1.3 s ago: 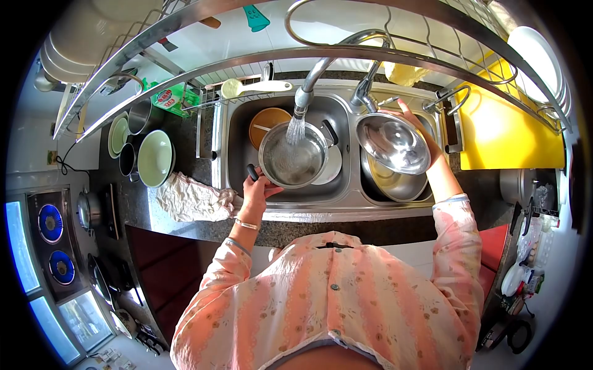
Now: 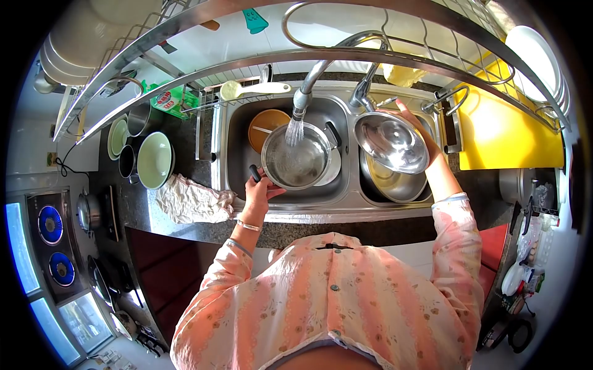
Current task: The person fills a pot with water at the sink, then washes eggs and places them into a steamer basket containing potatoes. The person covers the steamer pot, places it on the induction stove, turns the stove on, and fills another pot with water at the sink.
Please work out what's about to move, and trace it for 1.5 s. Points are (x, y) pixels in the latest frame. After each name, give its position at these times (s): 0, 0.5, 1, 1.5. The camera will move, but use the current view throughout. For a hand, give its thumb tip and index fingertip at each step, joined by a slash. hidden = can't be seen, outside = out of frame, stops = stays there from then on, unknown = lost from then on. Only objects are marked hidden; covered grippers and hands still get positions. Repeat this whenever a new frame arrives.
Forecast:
shiny steel pot lid: (391, 142) (390, 142) (391, 141) (383, 132)
right hand: (390, 136)/(381, 116) (394, 125)/(382, 112) (398, 114)/(381, 110) (394, 104)/(380, 100)

